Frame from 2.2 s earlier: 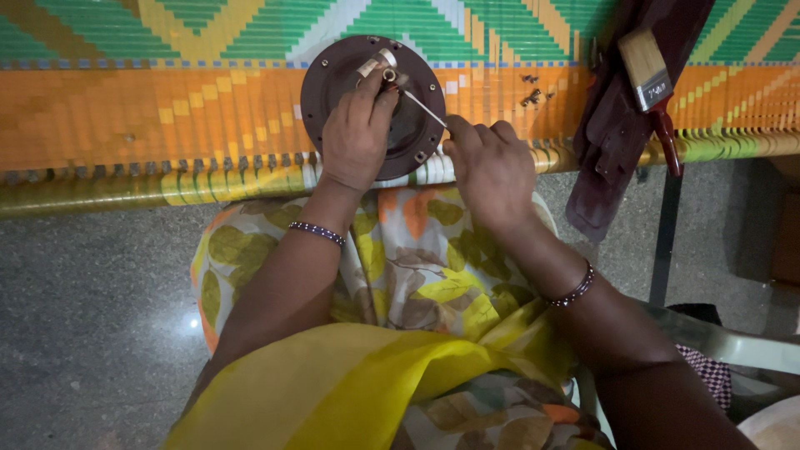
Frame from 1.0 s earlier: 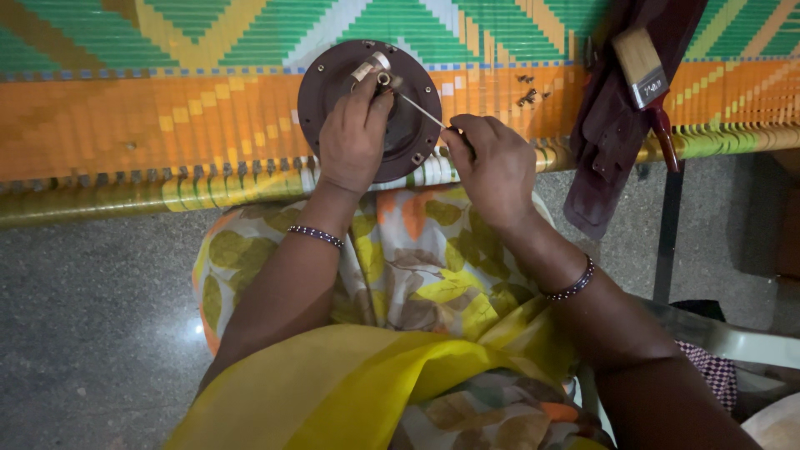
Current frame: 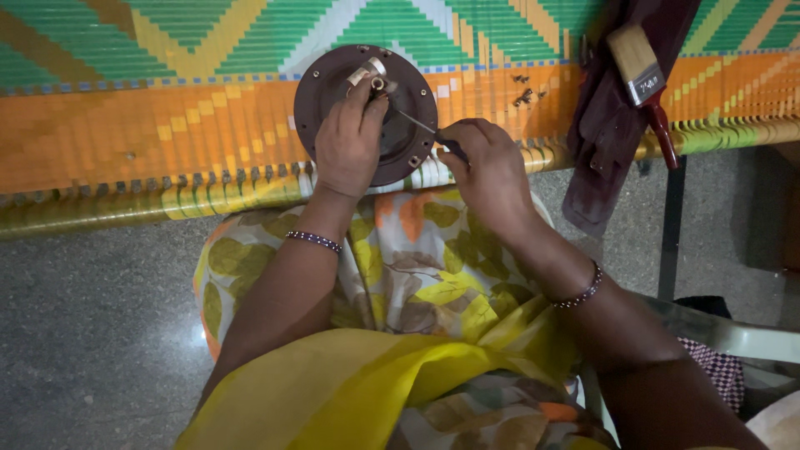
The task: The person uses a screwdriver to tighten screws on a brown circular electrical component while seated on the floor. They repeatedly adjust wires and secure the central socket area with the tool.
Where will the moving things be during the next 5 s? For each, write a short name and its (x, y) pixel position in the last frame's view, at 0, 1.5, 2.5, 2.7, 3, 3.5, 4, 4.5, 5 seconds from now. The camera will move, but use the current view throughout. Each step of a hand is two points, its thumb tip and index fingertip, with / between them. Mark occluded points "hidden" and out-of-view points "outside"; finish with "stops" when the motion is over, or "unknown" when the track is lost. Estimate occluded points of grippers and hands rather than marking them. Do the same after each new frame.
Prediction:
black-handled screwdriver: (439, 135) (451, 123) (447, 126) (447, 126) (446, 128) (448, 129) (446, 129) stops
right hand: (442, 154)/(446, 135) (465, 146)/(464, 127) (451, 153)/(471, 129) (455, 147)/(463, 130) (452, 145)/(461, 133) (461, 137)/(466, 131) (452, 139)/(464, 129) (450, 144)/(461, 134) (444, 150)/(453, 133)

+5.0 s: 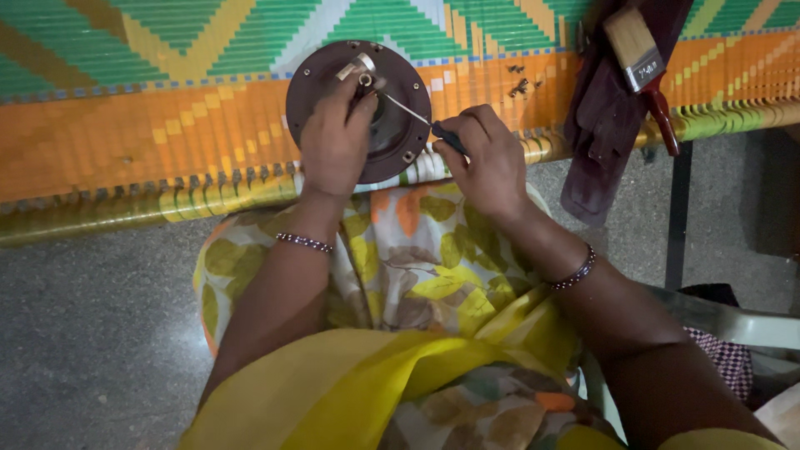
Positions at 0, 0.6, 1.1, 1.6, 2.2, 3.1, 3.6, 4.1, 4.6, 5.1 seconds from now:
black-handled screwdriver: (434, 126) (436, 129) (432, 126) (433, 127) (437, 125) (448, 125) (474, 87) (416, 78) stops
left hand: (371, 105)/(363, 79) (364, 124)/(369, 49) (362, 136)/(380, 85) (363, 135)/(380, 84) (361, 138)/(382, 82) (359, 138)/(384, 88) (363, 132)/(381, 43) (365, 135)/(371, 42) (366, 117)/(383, 56) (381, 115)/(384, 73)
right hand: (437, 144)/(444, 126) (440, 148)/(447, 127) (438, 142)/(443, 127) (441, 141)/(445, 124) (443, 140)/(448, 123) (453, 141)/(467, 123) (472, 103)/(478, 88) (402, 88)/(398, 85) (398, 87)/(399, 83) (396, 90)/(397, 85)

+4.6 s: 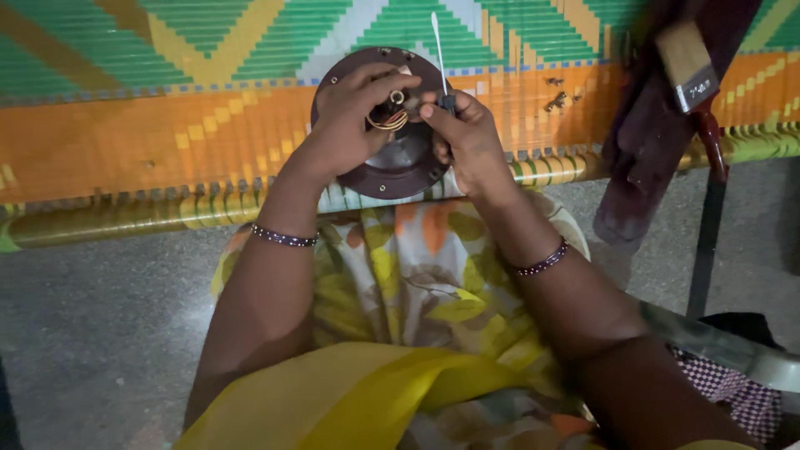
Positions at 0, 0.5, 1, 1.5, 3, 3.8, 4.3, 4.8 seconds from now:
black-handled screwdriver: (446, 96) (446, 97) (453, 94) (460, 95) (439, 155) stops
left hand: (392, 137)/(414, 78) (407, 136)/(414, 94) (399, 128)/(420, 98) (401, 128)/(415, 102) stops
right hand: (427, 108)/(428, 102) (424, 111)/(426, 105) (426, 111)/(437, 103) (448, 102)/(447, 91) (451, 185)/(445, 154) stops

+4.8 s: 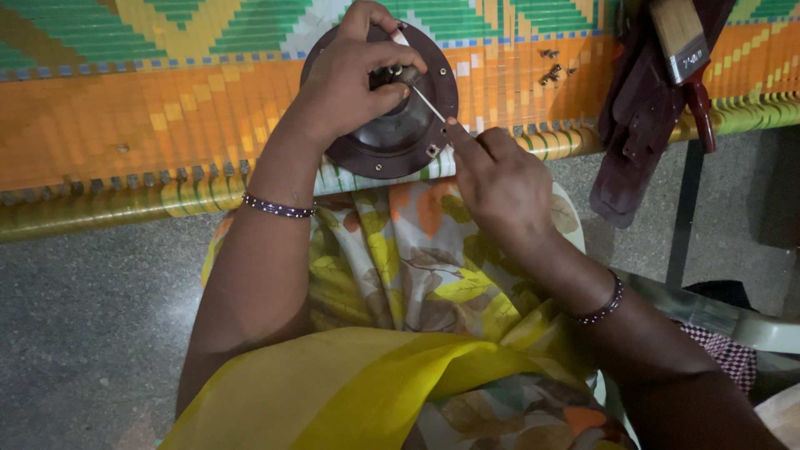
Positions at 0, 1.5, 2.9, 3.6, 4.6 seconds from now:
right hand: (459, 159)/(454, 122) (442, 135)/(453, 121) (467, 149)/(453, 122) (465, 149)/(449, 115) (477, 155)/(460, 128)

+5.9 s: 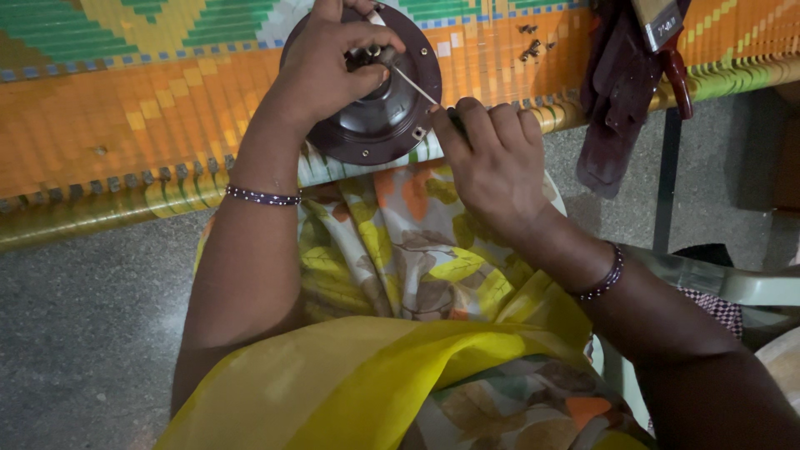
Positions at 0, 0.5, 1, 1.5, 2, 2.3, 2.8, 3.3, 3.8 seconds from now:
right hand: (454, 144)/(437, 104) (454, 141)/(438, 106) (453, 142)/(438, 109) (453, 141)/(437, 103) (448, 146)/(436, 106) (450, 123)/(436, 102) (449, 106)/(426, 102) (464, 138)/(448, 105) (459, 138)/(443, 107)

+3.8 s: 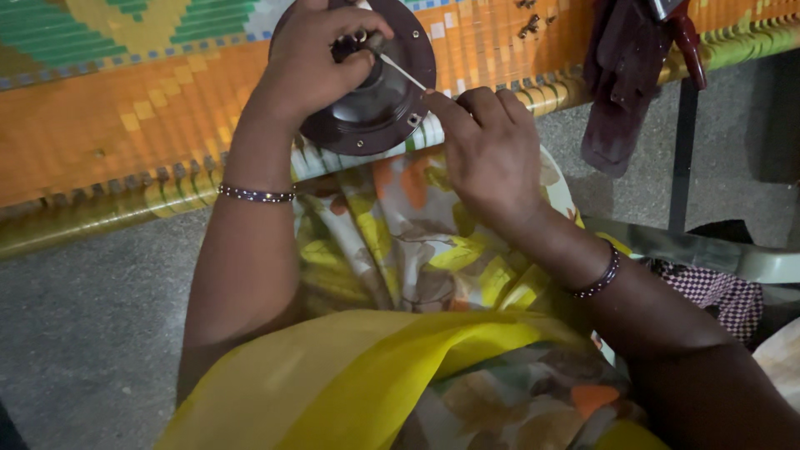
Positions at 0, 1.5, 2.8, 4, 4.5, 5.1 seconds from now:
left hand: (364, 60)/(379, 32) (363, 59)/(378, 32) (368, 54)/(382, 27) (365, 60)/(376, 32) (367, 59)/(360, 49) (370, 56)/(384, 28)
right hand: (452, 126)/(433, 95) (443, 108)/(420, 78) (435, 118)/(439, 90) (453, 88)/(432, 86) (441, 121)/(442, 85) (438, 121)/(436, 91)

